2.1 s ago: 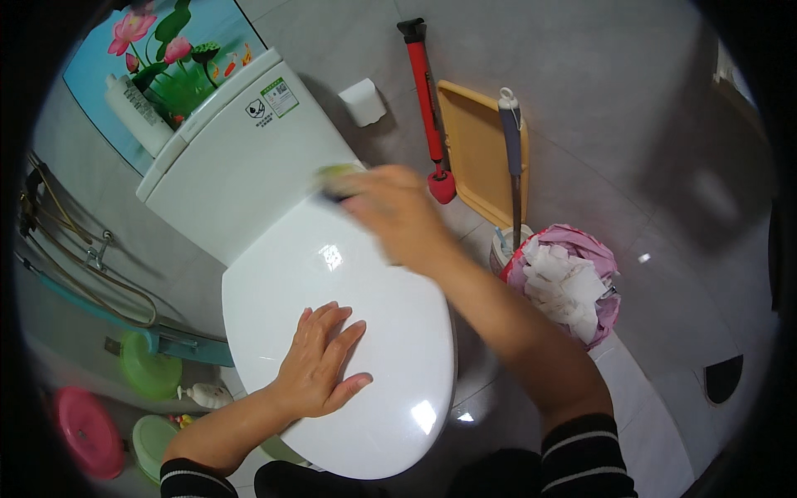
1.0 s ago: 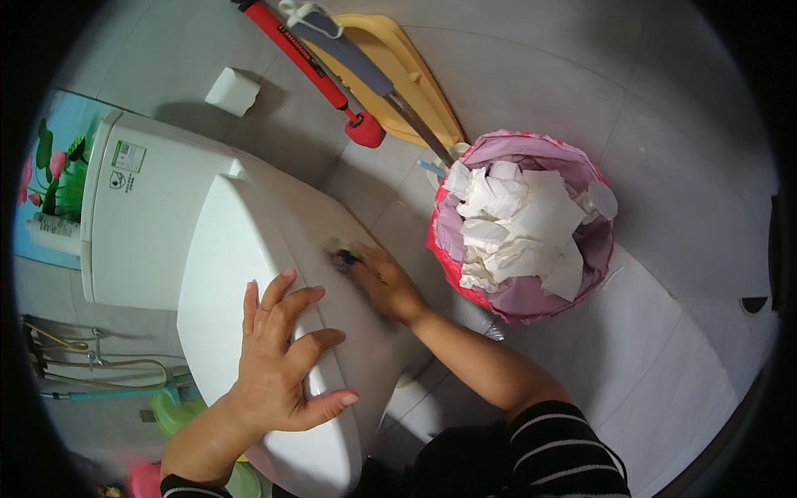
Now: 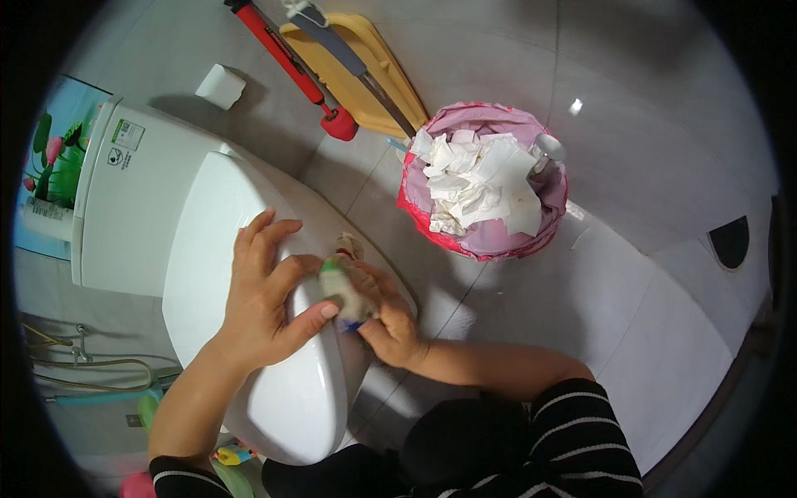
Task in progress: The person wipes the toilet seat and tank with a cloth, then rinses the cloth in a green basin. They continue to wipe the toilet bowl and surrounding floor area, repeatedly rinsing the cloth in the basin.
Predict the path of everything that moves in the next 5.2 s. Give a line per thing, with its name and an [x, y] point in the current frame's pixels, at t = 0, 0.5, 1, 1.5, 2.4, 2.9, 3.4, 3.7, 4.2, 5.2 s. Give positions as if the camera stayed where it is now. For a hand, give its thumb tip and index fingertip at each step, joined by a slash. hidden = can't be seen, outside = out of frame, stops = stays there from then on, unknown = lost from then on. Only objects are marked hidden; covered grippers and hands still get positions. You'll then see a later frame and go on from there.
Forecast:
rainbow-striped cloth: [347, 291] [394, 296] [424, 329] [387, 346] [329, 394] [336, 396] [343, 383] [423, 335] [394, 356] [385, 364]
left hand: [332, 313]/[313, 271] [310, 454]/[342, 393] [292, 441]/[320, 428] [306, 429]/[312, 429] [293, 451]/[304, 425] [282, 450]/[296, 422] [283, 450]/[300, 423] [282, 453]/[295, 422] [281, 456]/[296, 428] [235, 436]/[229, 431]
right hand: [355, 314]/[346, 280] [390, 318]/[377, 314] [405, 338]/[390, 315] [375, 362]/[380, 335] [334, 402]/[333, 396] [334, 402]/[332, 395] [336, 389]/[333, 386] [428, 336]/[429, 323] [389, 350]/[391, 343] [386, 356]/[397, 348]

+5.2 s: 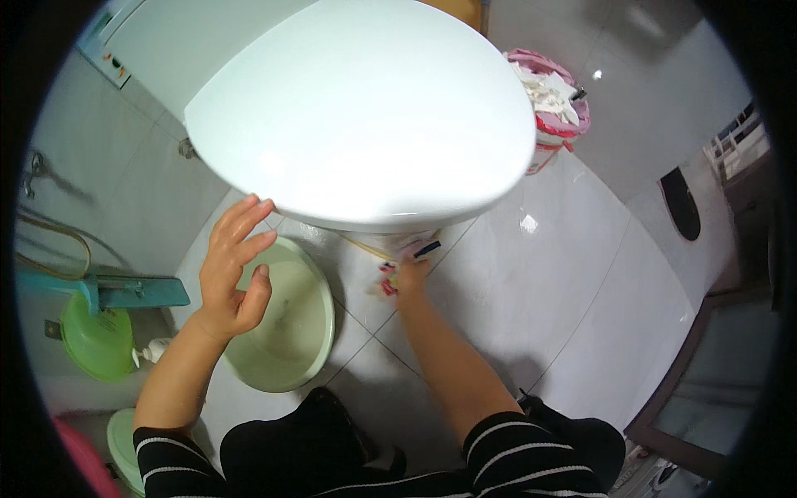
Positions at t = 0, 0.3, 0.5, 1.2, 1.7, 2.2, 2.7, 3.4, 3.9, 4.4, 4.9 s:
rainbow-striped cloth: [405, 261] [408, 254] [395, 288] [283, 292] [308, 301] [295, 304] [287, 302] [269, 317] [278, 301] [288, 296] [275, 305]
left hand: [251, 271]/[268, 232] [241, 297]/[242, 265] [247, 297]/[243, 266] [270, 277]/[266, 296] [303, 322]/[289, 303] [274, 321]/[260, 309] [279, 306]/[279, 302] [261, 298]/[268, 298] [266, 304]/[263, 300] [285, 310]/[288, 312] [264, 303]/[275, 292]
right hand: [413, 247]/[419, 246] [416, 243]/[410, 243] [389, 262]/[380, 268] [297, 277]/[302, 276] [315, 341]/[305, 322] [321, 291]/[324, 283] [304, 307]/[301, 300] [255, 314]/[266, 301] [297, 301]/[301, 288] [309, 315]/[313, 304] [279, 284]/[282, 272]

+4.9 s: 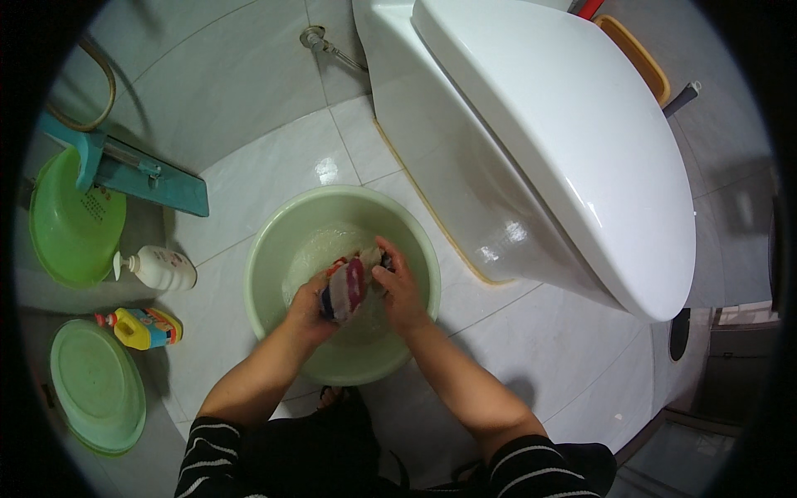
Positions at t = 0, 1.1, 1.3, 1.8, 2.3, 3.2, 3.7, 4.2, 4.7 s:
rainbow-striped cloth: [349, 284] [361, 296] [355, 301] [360, 297] [362, 293] [349, 271] [348, 267] [378, 280] [335, 258]
left hand: [331, 274]/[347, 264] [368, 339]/[371, 315] [359, 338]/[365, 323] [381, 344]/[379, 333] [383, 349]/[381, 338] [302, 237]/[324, 243] [312, 233]/[353, 236] [338, 254]/[335, 230] [355, 262]/[366, 237]
right hand: [375, 266]/[375, 249] [346, 285]/[356, 267] [345, 284]/[356, 244] [332, 296]/[340, 289] [344, 288]/[353, 290] [400, 301]/[408, 280] [386, 297]/[386, 289] [439, 277]/[438, 268] [385, 306]/[386, 260]

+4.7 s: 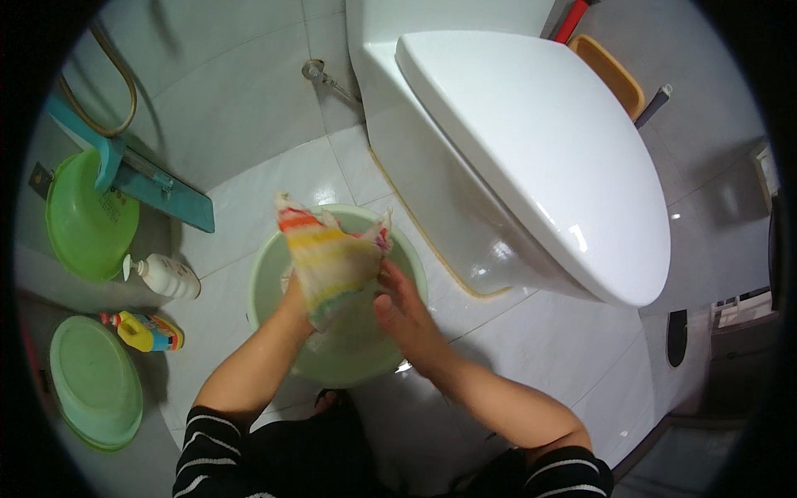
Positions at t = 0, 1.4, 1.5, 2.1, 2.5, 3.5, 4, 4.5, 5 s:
rainbow-striped cloth: [334, 261] [472, 100] [394, 151] [606, 100] [425, 153] [344, 294] [346, 286] [349, 265] [348, 287]
left hand: [352, 265]/[362, 244] [449, 299]/[465, 278] [435, 328]/[442, 315] [345, 317]/[345, 313] [344, 316]/[344, 311] [333, 313]/[334, 285] [332, 312]/[340, 288] [312, 272]/[326, 260] [341, 322]/[341, 298]
right hand: [375, 298]/[378, 263] [401, 90]/[419, 91] [329, 156]/[356, 157] [602, 74]/[615, 73] [440, 137]/[434, 106] [351, 353]/[347, 328] [368, 332]/[367, 318] [383, 269]/[374, 268] [360, 322]/[357, 317]

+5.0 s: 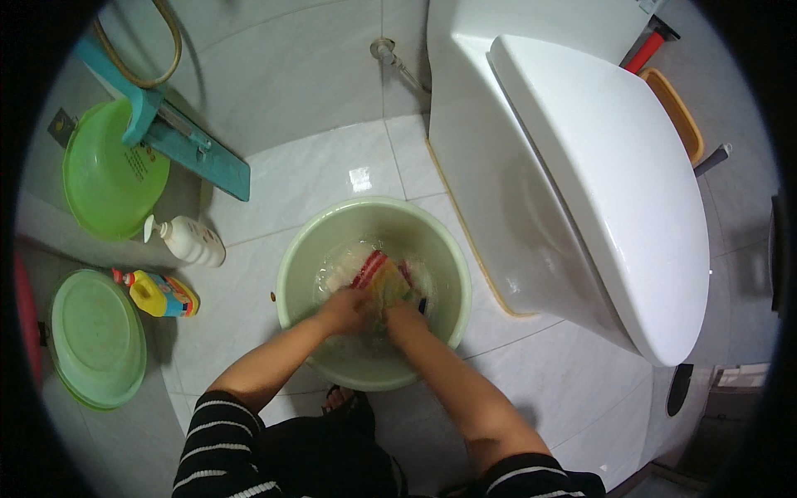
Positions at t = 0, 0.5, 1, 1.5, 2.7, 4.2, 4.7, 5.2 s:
rainbow-striped cloth: [382, 281] [390, 277] [392, 299] [401, 297] [422, 316] [402, 282] [406, 262] [428, 280]
left hand: [369, 317]/[372, 291] [371, 259]/[393, 255] [370, 253]/[413, 282] [408, 337]/[414, 319] [430, 358]/[433, 341] [383, 261]/[381, 257] [366, 221]/[393, 217] [347, 226]/[366, 221]
right hand: [389, 320]/[386, 314] [414, 263]/[414, 240] [406, 267]/[399, 256] [384, 277]/[392, 273] [406, 274]/[407, 296] [441, 296]/[438, 285] [406, 320]/[429, 270] [506, 268]/[495, 265]

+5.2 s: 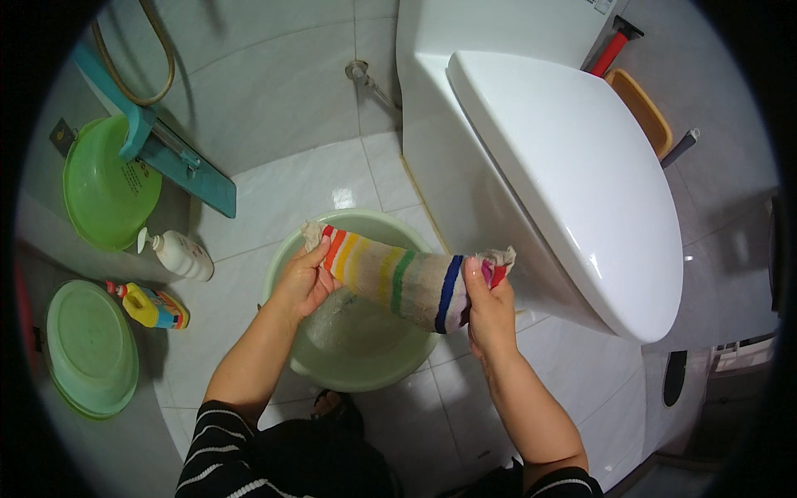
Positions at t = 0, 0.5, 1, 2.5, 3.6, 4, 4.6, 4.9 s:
rainbow-striped cloth: [398, 279] [354, 217] [446, 122] outside [555, 6] [532, 20] [545, 11] outside
left hand: [323, 234]/[341, 230] [315, 181]/[366, 167] [495, 143]/[484, 130] outside [547, 20]/[578, 19] [526, 24]/[547, 34] [541, 22]/[558, 22] outside
right hand: [469, 261]/[460, 260] [425, 342]/[420, 294] [545, 203]/[548, 148] [526, 232]/[522, 165] [527, 135]/[543, 108] [521, 133]/[536, 107] [522, 144]/[538, 115] [525, 144]/[542, 113]

